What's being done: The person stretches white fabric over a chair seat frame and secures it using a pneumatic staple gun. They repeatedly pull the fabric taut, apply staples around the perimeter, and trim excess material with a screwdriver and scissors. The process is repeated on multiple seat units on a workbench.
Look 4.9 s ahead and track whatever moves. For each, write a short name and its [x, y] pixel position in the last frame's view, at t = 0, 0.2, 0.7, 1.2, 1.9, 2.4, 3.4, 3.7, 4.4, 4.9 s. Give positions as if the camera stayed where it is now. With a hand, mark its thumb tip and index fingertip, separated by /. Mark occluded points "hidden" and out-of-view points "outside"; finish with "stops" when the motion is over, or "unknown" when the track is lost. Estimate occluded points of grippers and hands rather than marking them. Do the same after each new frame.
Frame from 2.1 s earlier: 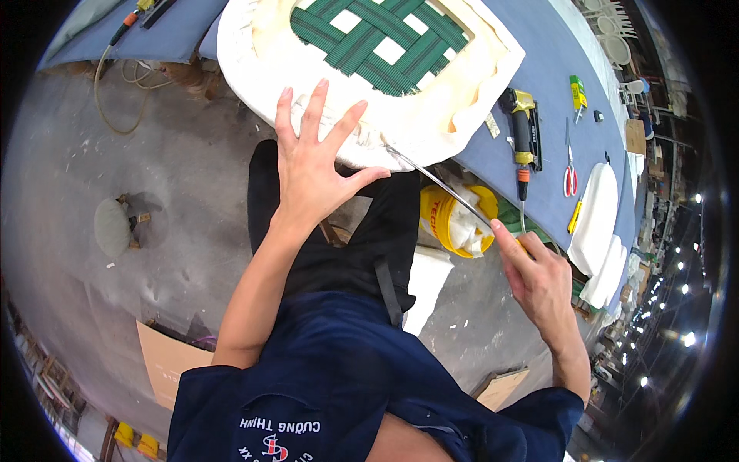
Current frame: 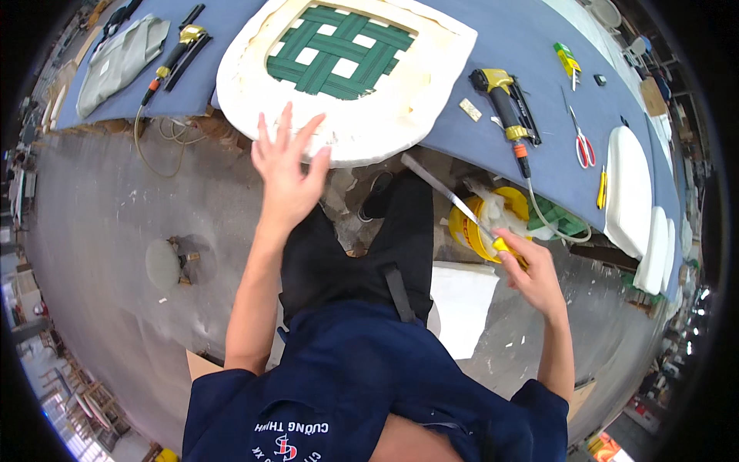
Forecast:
white upholstered chair seat with green webbing: [343, 65] [339, 64] [332, 70] [336, 67] [325, 60] [318, 63] [325, 73] [324, 75] [339, 58] [338, 59]
long yellow-handled screwdriver: [470, 215] [439, 197] [439, 187] [409, 207] [413, 222] [424, 226] [437, 175] [430, 185] [413, 217] [437, 184]
left hand: [323, 153]/[321, 121] [343, 147]/[340, 118] [338, 151]/[342, 123] [340, 140]/[327, 108] [359, 143]/[338, 113] [309, 167]/[308, 159] [348, 145]/[335, 112] [345, 149]/[334, 115] [360, 140]/[334, 107] [312, 182]/[310, 148]
right hand: [501, 253]/[494, 231] [485, 238]/[468, 206] [502, 237]/[467, 196] [437, 256]/[434, 227] [433, 239]/[412, 246] [459, 256]/[436, 245] [491, 220]/[469, 180] [476, 236]/[455, 191] [429, 220]/[421, 257] [469, 229]/[462, 201]

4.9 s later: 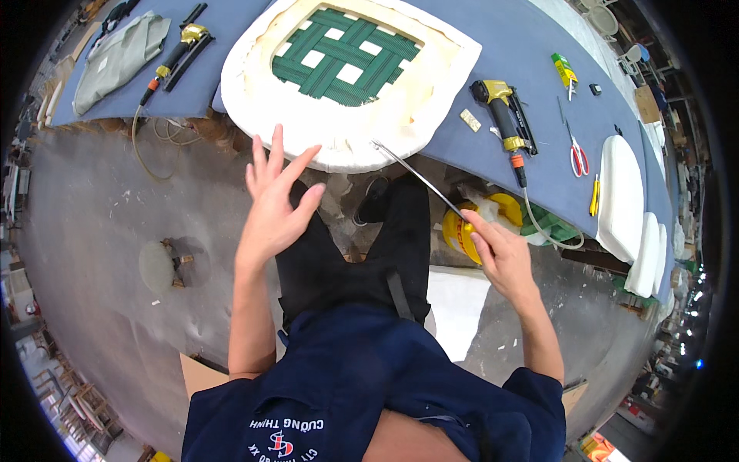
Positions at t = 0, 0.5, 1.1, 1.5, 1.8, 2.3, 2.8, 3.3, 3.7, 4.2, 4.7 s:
white upholstered chair seat with green webbing: [346, 67] [341, 78] [349, 73] [364, 64] [371, 67] [360, 70] [349, 66] [347, 71] [349, 60] [354, 62] [347, 66]
long yellow-handled screwdriver: [439, 194] [453, 184] [411, 209] [419, 214] [409, 220] [423, 211] [432, 183] [411, 204] [402, 205] [400, 209] [436, 182]
left hand: [317, 189]/[316, 155] [352, 151]/[340, 118] [346, 138]/[335, 105] [344, 142]/[335, 106] [345, 141]/[327, 105] [276, 181]/[287, 138] [343, 141]/[339, 110] [346, 145]/[333, 109] [344, 139]/[333, 106] [354, 130]/[353, 125] [350, 140]/[336, 110]
right hand: [469, 238]/[463, 211] [507, 226]/[483, 189] [440, 253]/[431, 236] [432, 249]/[426, 232] [429, 228]/[401, 241] [450, 253]/[449, 222] [479, 227]/[463, 194] [426, 258]/[425, 227] [420, 248]/[423, 227] [422, 226]/[394, 231] [470, 221]/[461, 188]

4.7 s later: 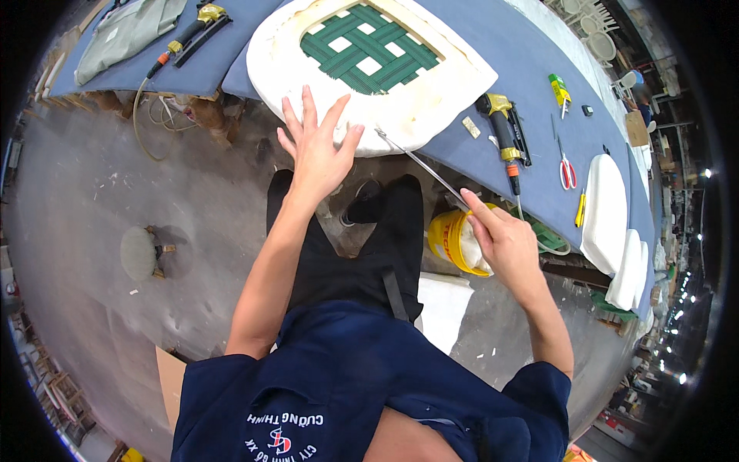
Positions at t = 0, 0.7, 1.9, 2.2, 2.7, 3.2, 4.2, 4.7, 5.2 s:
long yellow-handled screwdriver: [441, 181] [450, 172] [405, 207] [399, 236] [481, 206] [453, 185] [427, 198] [430, 200] [474, 204]
left hand: [361, 134]/[351, 104] [358, 142]/[359, 114] [354, 127]/[357, 113] [355, 130]/[354, 124] [376, 135]/[370, 130] [357, 127]/[364, 124] [356, 135]/[361, 109] [345, 132]/[361, 115] [365, 132]/[357, 127]
right hand: [470, 220]/[464, 188] [507, 210]/[478, 173] [421, 220]/[415, 248] [422, 257]/[419, 259] [508, 246]/[508, 224] [488, 224]/[484, 193] [452, 238]/[457, 222] [444, 229]/[419, 241] [495, 249]/[496, 225]

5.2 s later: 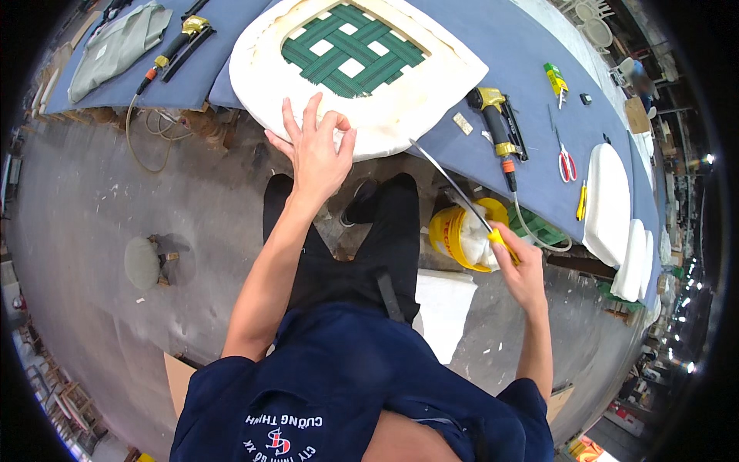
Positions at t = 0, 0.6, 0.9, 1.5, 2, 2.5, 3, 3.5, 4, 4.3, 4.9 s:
long yellow-handled screwdriver: [468, 202] [443, 173] [437, 180] [443, 171] [412, 212] [407, 200] [399, 207] [392, 228] [436, 172] [440, 163] [407, 199]
left hand: [351, 136]/[343, 131] [347, 139]/[340, 130] [345, 143]/[341, 132] [350, 140]/[341, 140] [351, 131]/[340, 130] [340, 132]/[333, 126] [333, 132]/[328, 121] [326, 158]/[329, 159] [349, 137]/[346, 108] [343, 143]/[344, 113] [334, 142]/[338, 125]
right hand: [491, 248]/[491, 223] [492, 213]/[486, 181] [482, 225]/[478, 185] [497, 210]/[488, 173] [430, 255]/[426, 245] [428, 247]/[432, 232] [421, 229]/[403, 245] [425, 252]/[402, 263] [472, 209]/[472, 184] [492, 199]/[488, 168] [420, 245]/[424, 229]

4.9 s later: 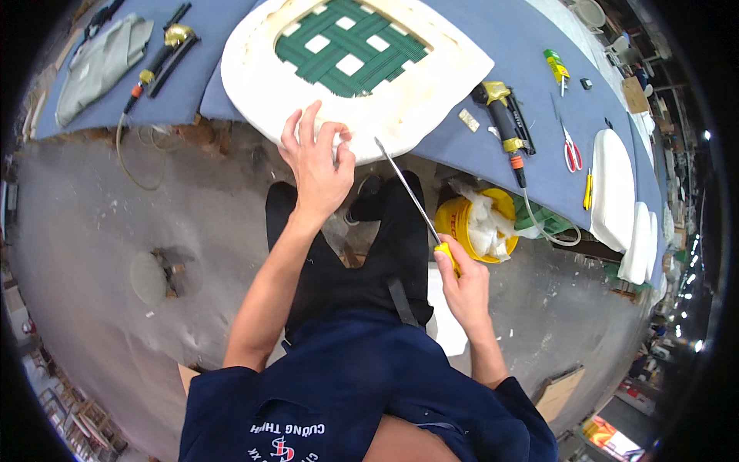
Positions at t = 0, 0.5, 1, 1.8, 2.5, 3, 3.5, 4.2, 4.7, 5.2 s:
white upholstered chair seat with green webbing: [351, 62] [369, 55] [370, 58] [344, 66] [340, 50] outside hidden hidden hidden hidden
long yellow-handled screwdriver: [420, 208] [411, 212] [501, 208] [458, 97] [555, 117] [540, 126] stops
left hand: [341, 152]/[344, 134] [340, 154]/[345, 133] [355, 159]/[348, 144] [352, 181]/[365, 163] [325, 156]/[316, 155] outside unknown
right hand: [435, 253]/[437, 237] [432, 228]/[414, 258] [500, 231]/[505, 240] [389, 127]/[392, 118] [546, 129]/[556, 121] [447, 57]/[432, 3] outside [602, 13]/outside outside outside

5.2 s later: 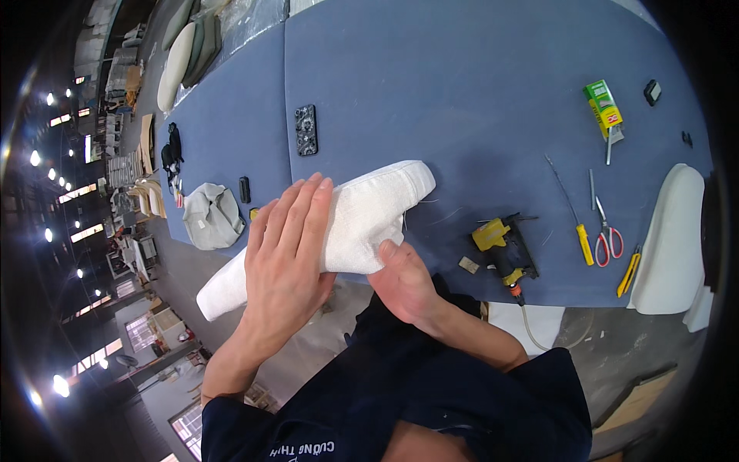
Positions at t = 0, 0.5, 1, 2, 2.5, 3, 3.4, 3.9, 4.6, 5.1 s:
white upholstered chair seat with green webbing: [323, 234] [324, 211] [329, 218] [344, 218] [340, 219] [338, 228] [341, 228] [335, 230] [349, 195] [350, 202]
left hand: [321, 260]/[331, 186] [312, 246]/[336, 205] [322, 254]/[365, 197] [340, 272]/[375, 238] [355, 262]/[381, 233] [348, 322]/[372, 311] [337, 242]/[360, 192] [345, 282]/[384, 239] [343, 206]/[380, 173] [334, 194]/[373, 163]
right hand: [380, 242]/[349, 219] [341, 260]/[325, 241] [341, 272]/[335, 237] [382, 274]/[355, 239] [365, 273]/[352, 238] [378, 266]/[363, 234] [388, 263]/[367, 234] [385, 257]/[362, 225] [370, 225]/[349, 193] [422, 235]/[429, 219]

